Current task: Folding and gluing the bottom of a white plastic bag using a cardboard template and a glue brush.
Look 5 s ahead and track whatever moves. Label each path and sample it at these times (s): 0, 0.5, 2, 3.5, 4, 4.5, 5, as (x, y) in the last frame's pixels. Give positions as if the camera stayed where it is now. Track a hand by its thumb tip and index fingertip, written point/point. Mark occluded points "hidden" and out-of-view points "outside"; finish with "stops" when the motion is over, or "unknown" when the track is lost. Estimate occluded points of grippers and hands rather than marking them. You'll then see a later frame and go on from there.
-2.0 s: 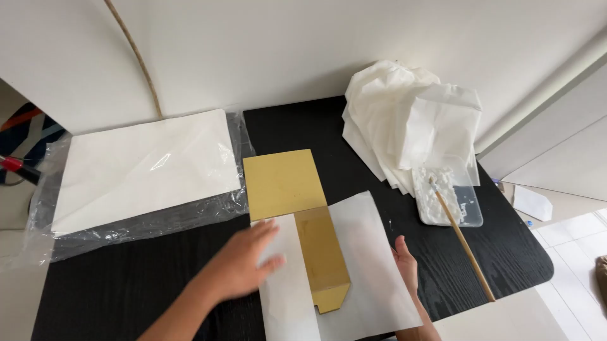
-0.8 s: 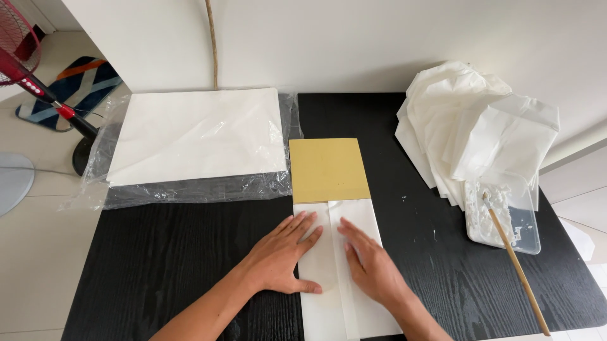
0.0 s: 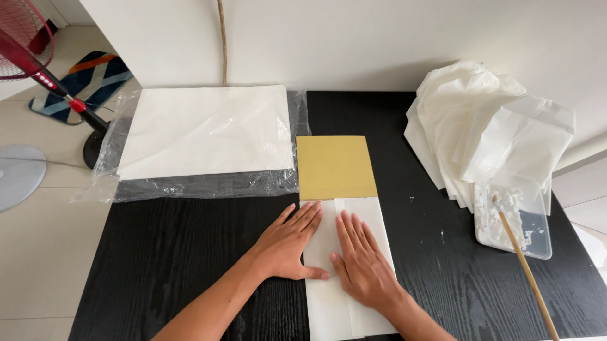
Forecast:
left hand: (330, 278)/(323, 210) (328, 250)/(323, 210) (384, 224)/(362, 189) (253, 213)/(330, 207) outside/(329, 279) (337, 326)/(347, 296) (357, 315)/(351, 276)
right hand: (332, 254)/(337, 218) outside/(322, 310) (354, 295)/(374, 255) (356, 309)/(368, 263) (356, 338)/(364, 285) (382, 315)/(361, 282) (378, 298)/(357, 266)

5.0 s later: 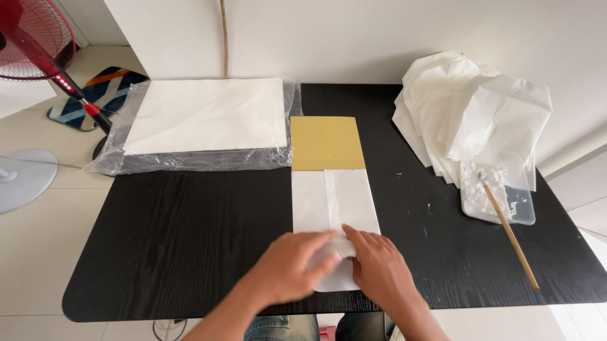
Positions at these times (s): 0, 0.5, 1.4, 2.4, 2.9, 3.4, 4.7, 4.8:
white bag sheet: (336, 225) (334, 224) (334, 218) stops
left hand: (338, 258)/(336, 232) (326, 232)/(329, 215) (331, 205)/(324, 198) (333, 193)/(327, 195) (332, 189)/(325, 189) (333, 188)/(324, 185) (350, 268)/(329, 217) (346, 259)/(328, 216)
right hand: (364, 258)/(344, 227) (349, 228)/(348, 207) (347, 209)/(348, 201) (343, 199)/(348, 196) (340, 199)/(348, 196) (339, 194)/(350, 198) stops

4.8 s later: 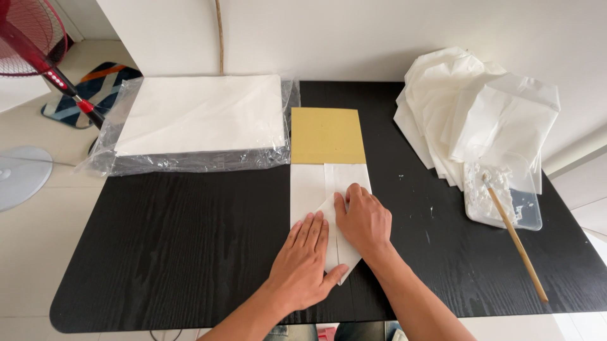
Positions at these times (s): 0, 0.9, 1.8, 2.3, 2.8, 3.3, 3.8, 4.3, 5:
white bag sheet: (332, 218) (334, 221) (331, 219) (332, 219) (331, 220) (332, 220) (337, 211) (352, 201) (344, 172)
yellow cardboard template: (327, 135) (327, 135) (327, 135) (327, 135) (327, 135) (327, 135) (336, 130) (349, 126) (347, 104)
left hand: (346, 265)/(326, 221) (356, 282)/(330, 219) (322, 218)/(306, 178) (327, 214)/(324, 215) (326, 227)/(324, 226) (326, 231)/(327, 216) (329, 223)/(330, 208) (344, 213)/(348, 201) (337, 180)/(331, 184)
right hand: (339, 195)/(351, 206) (348, 258)/(359, 224) (339, 222)/(349, 213) (338, 218)/(349, 219) (353, 229)/(348, 229) (332, 238)/(348, 228) (339, 237)/(353, 219) (357, 229)/(372, 208) (341, 189)/(355, 172)

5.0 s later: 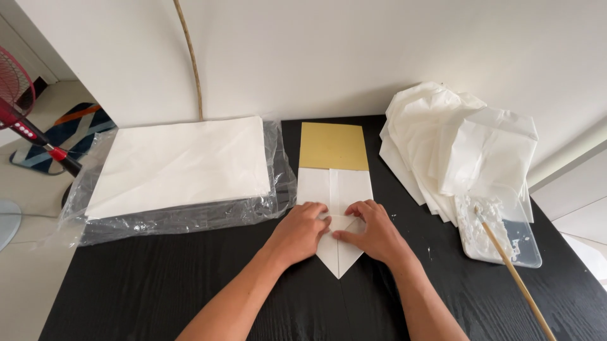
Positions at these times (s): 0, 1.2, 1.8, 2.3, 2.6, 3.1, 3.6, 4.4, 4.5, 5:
wooden glue brush: (515, 275) (515, 275) (564, 283) (566, 288) (577, 290) (518, 213) (430, 194) (413, 196) (413, 197) (406, 199)
left hand: (330, 228)/(324, 231) (328, 221)/(332, 206) (328, 219)/(332, 204) (328, 217)/(333, 204) (326, 217)/(330, 203) (325, 215)/(322, 206) (318, 219)/(322, 204) (320, 222)/(323, 191) stops
right hand: (334, 239)/(347, 218) outside (580, 299)/(575, 293) (605, 302)/(582, 295) outside/(605, 303) (586, 204)/(545, 216) (463, 173)/(448, 197) (437, 176)/(425, 203) (438, 176)/(426, 203) (431, 178)/(420, 205)

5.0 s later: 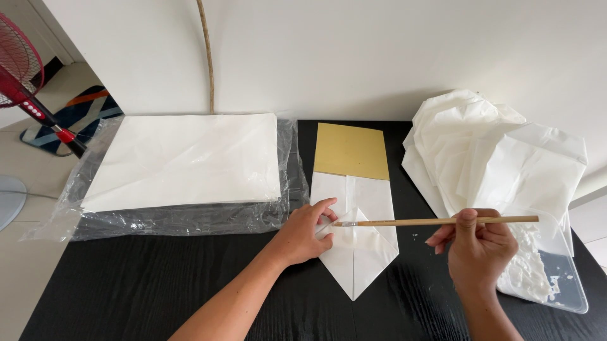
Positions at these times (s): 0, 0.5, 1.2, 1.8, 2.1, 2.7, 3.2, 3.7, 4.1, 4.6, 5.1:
wooden glue brush: (436, 222) (434, 221) (430, 221) (439, 220) (448, 216) (452, 218) (453, 217) (456, 212) stops
left hand: (332, 237)/(337, 202) (332, 237)/(335, 200) (334, 237)/(333, 198) (334, 237)/(332, 196) (333, 237)/(333, 197) (334, 237)/(334, 197) (334, 237)/(334, 197) (334, 237)/(335, 198) (334, 237)/(336, 199) (334, 236)/(347, 207) (332, 238)/(355, 238)
right hand: (470, 201)/(453, 231) (468, 202)/(453, 227) (462, 205)/(448, 225) (472, 202)/(458, 224) (483, 199)/(467, 219) (487, 200)/(471, 223) (488, 202)/(475, 219) (504, 196)/(485, 211) (507, 198)/(489, 209) (512, 200)/(496, 207) (507, 203)/(493, 210)

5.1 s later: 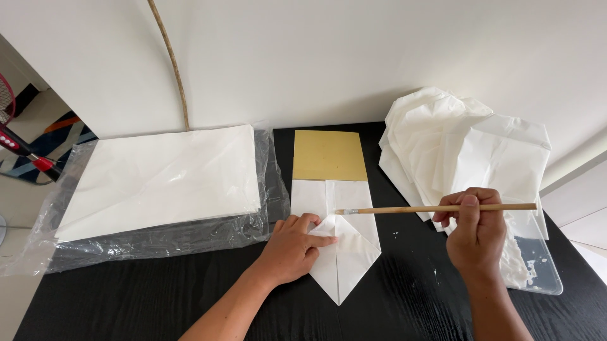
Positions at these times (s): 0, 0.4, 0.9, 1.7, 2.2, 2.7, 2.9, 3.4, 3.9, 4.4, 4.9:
wooden glue brush: (435, 208) (435, 208) (438, 211) (438, 216) (439, 219) (441, 221) (449, 224) (452, 223) (453, 221) (441, 218) (436, 219)
right hand: (472, 196)/(461, 204) (471, 196)/(461, 203) (473, 198)/(462, 206) (469, 203)/(458, 210) (469, 209)/(458, 215) (471, 210)/(460, 214) (476, 211)/(465, 215) (480, 209)/(467, 214) (479, 206)/(468, 211) (468, 206)/(458, 211) (468, 206)/(457, 212)

